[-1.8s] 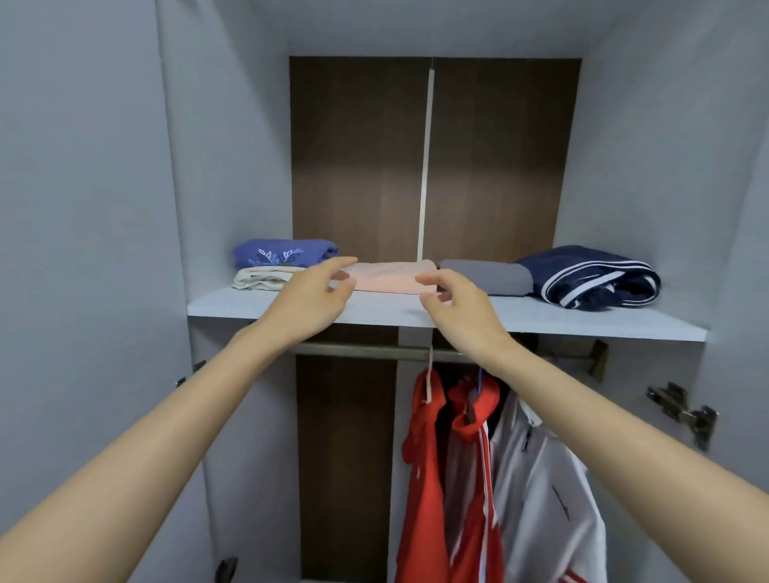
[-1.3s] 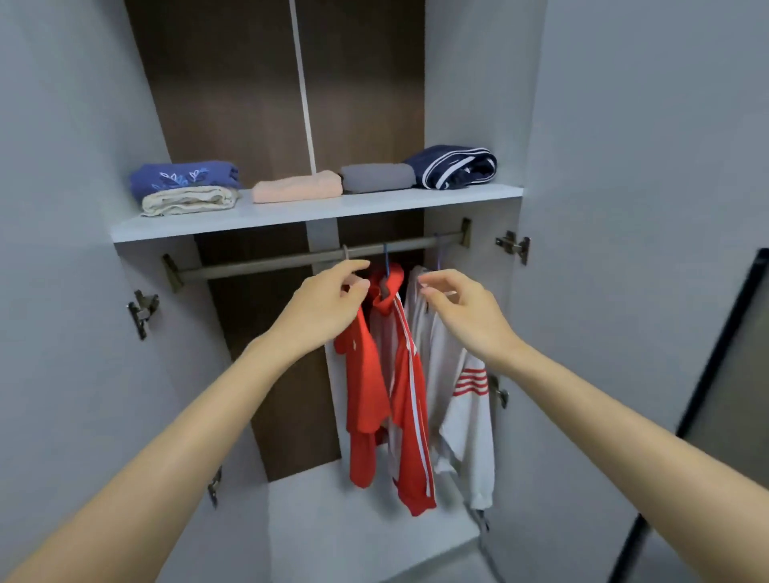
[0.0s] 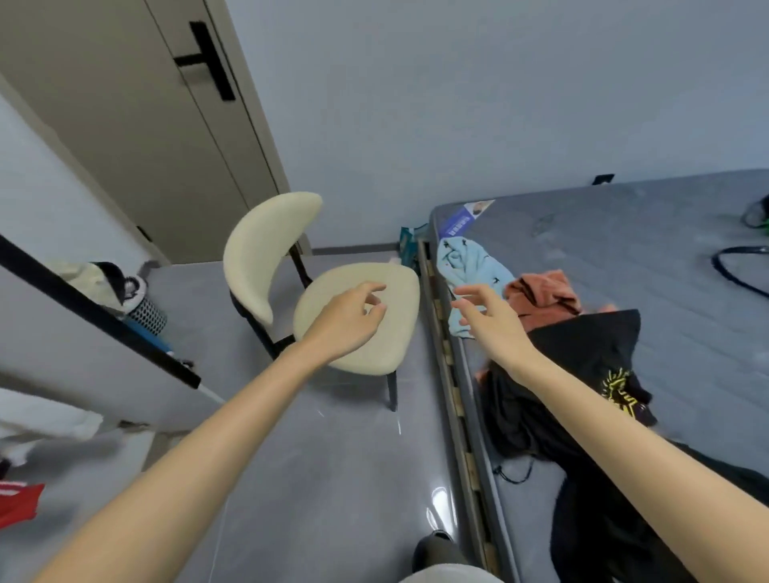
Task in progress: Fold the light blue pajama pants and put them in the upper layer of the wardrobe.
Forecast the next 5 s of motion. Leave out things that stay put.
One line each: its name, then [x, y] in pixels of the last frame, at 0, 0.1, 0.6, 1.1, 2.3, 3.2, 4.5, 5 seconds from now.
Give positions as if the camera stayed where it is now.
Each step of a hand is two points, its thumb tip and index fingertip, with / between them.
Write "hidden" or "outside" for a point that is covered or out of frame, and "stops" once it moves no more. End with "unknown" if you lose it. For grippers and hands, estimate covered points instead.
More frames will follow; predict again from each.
light blue pajama pants: [471, 272] [471, 272] [471, 272] [483, 263] [455, 254] [364, 274] [449, 306] [429, 297]
rust-orange velour garment: [543, 298] [543, 298] [543, 298] [543, 298] [543, 298] [543, 298] [543, 298] [481, 315]
left hand: [384, 300]/[387, 281] [422, 303]/[422, 286] [485, 321]/[484, 309] [466, 299]/[464, 289] [426, 257]/[425, 257] [325, 214]/[322, 221] [453, 307]/[446, 303] [425, 291]/[422, 291]
right hand: [458, 300]/[452, 291] [495, 307]/[489, 299] [559, 335]/[552, 330] [506, 308]/[502, 304] [495, 289]/[486, 280] [417, 252]/[407, 244] [481, 289]/[479, 279] [473, 330]/[460, 317]

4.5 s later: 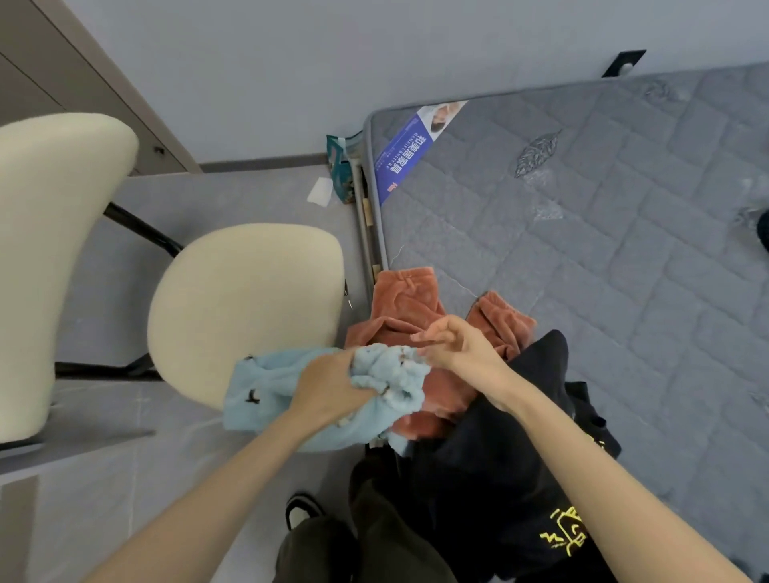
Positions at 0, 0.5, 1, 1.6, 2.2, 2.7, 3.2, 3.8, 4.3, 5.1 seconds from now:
light blue pajama pants: [367, 397] [329, 386] [421, 345] [356, 378] outside [294, 481] hidden hidden hidden hidden
rust-orange velour garment: [421, 325] [430, 348] [541, 328] [414, 342] stops
left hand: [379, 381]/[368, 362] [329, 351]/[323, 351] [378, 309]/[376, 283] [304, 313]/[298, 280] outside [9, 445]/outside unknown
right hand: [426, 360]/[424, 341] [414, 381]/[397, 352] [616, 329]/[613, 304] [324, 350]/[344, 295] outside/[57, 454] [440, 331]/[402, 265] unknown

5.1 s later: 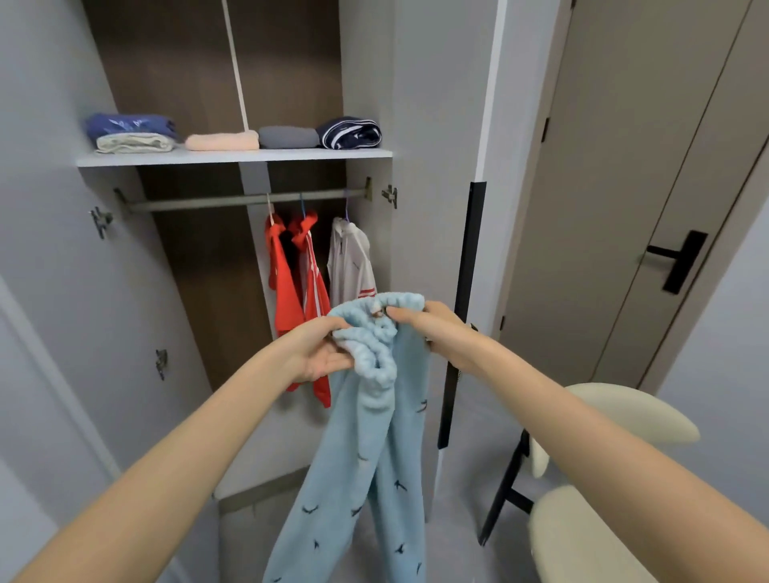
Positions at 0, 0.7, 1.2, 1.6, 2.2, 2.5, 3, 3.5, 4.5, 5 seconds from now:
light blue pajama pants: [367, 433] [405, 412] [396, 398] [380, 395] [441, 448] [489, 454] [601, 504] [730, 492] [700, 527] [669, 569]
left hand: [350, 341]/[364, 338] [326, 345]/[347, 349] [369, 303]/[373, 313] [367, 247]/[384, 259] [432, 351]/[430, 322] [483, 365]/[488, 343] [625, 387]/[618, 369] [738, 402]/[704, 390] [688, 468]/[697, 471] [660, 532]/[621, 504]
right hand: [387, 313]/[386, 313] [474, 310]/[460, 308] [429, 303]/[422, 290] [426, 281]/[443, 279] [504, 339]/[507, 321] [605, 378]/[597, 364] [746, 424]/[746, 419] outside outside outside

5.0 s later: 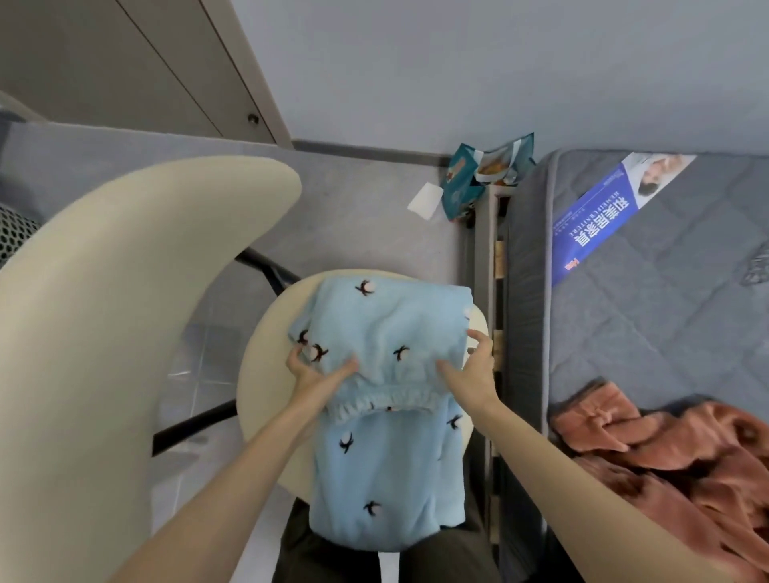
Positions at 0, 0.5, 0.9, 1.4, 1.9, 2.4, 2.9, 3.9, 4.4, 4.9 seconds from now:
light blue pajama pants: [387, 403] [386, 392] [385, 390] [385, 391] [381, 388] [387, 368] [384, 409] [379, 442] stops
left hand: [356, 360]/[305, 341] [328, 302]/[300, 278] [365, 338]/[357, 303] [349, 300]/[363, 253] [332, 297]/[339, 276] [314, 255]/[331, 230] [331, 383]/[337, 324] [349, 422]/[348, 412] [340, 389]/[347, 338] [342, 398]/[325, 357]
right hand: [439, 360]/[464, 330] [441, 317]/[464, 293] [409, 344]/[413, 308] [420, 313]/[421, 262] [430, 304]/[432, 290] [457, 263]/[450, 242] [455, 374]/[434, 338] [413, 444]/[399, 370] [415, 406]/[403, 362] [416, 386]/[410, 357]

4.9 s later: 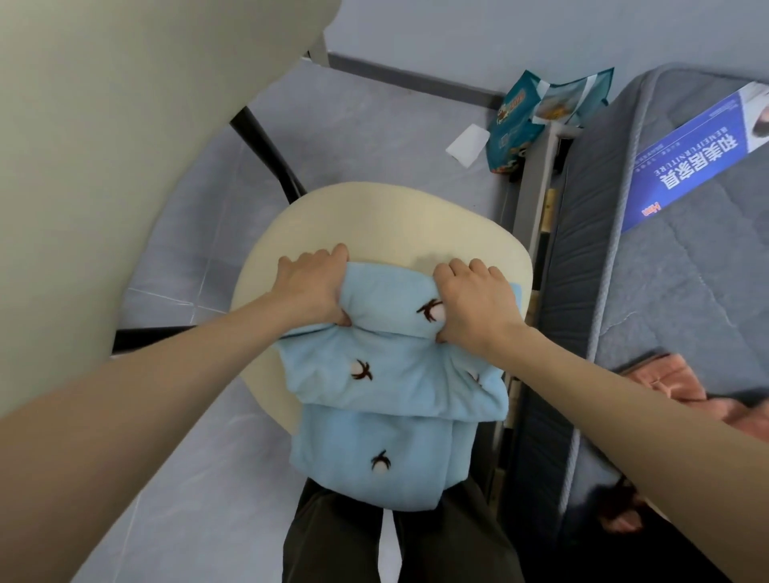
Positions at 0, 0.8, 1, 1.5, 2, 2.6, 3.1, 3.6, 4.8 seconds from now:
light blue pajama pants: [394, 373] [382, 351] [377, 381] [379, 378] [382, 371] [399, 298] [368, 372] [367, 364] [352, 483]
left hand: [353, 320]/[339, 269] [307, 334]/[317, 301] [327, 381]/[306, 364] [367, 328]/[371, 282] [358, 333]/[384, 238] [333, 265]/[359, 211] [335, 321]/[321, 317] [347, 323]/[328, 276] [291, 450]/[246, 410]
right hand: [444, 318]/[442, 283] [430, 367]/[441, 323] [426, 337]/[442, 327] [408, 335]/[414, 291] [428, 326]/[446, 239] [475, 279]/[475, 243] [419, 342]/[430, 314] [390, 342]/[432, 303] [377, 446]/[423, 383]

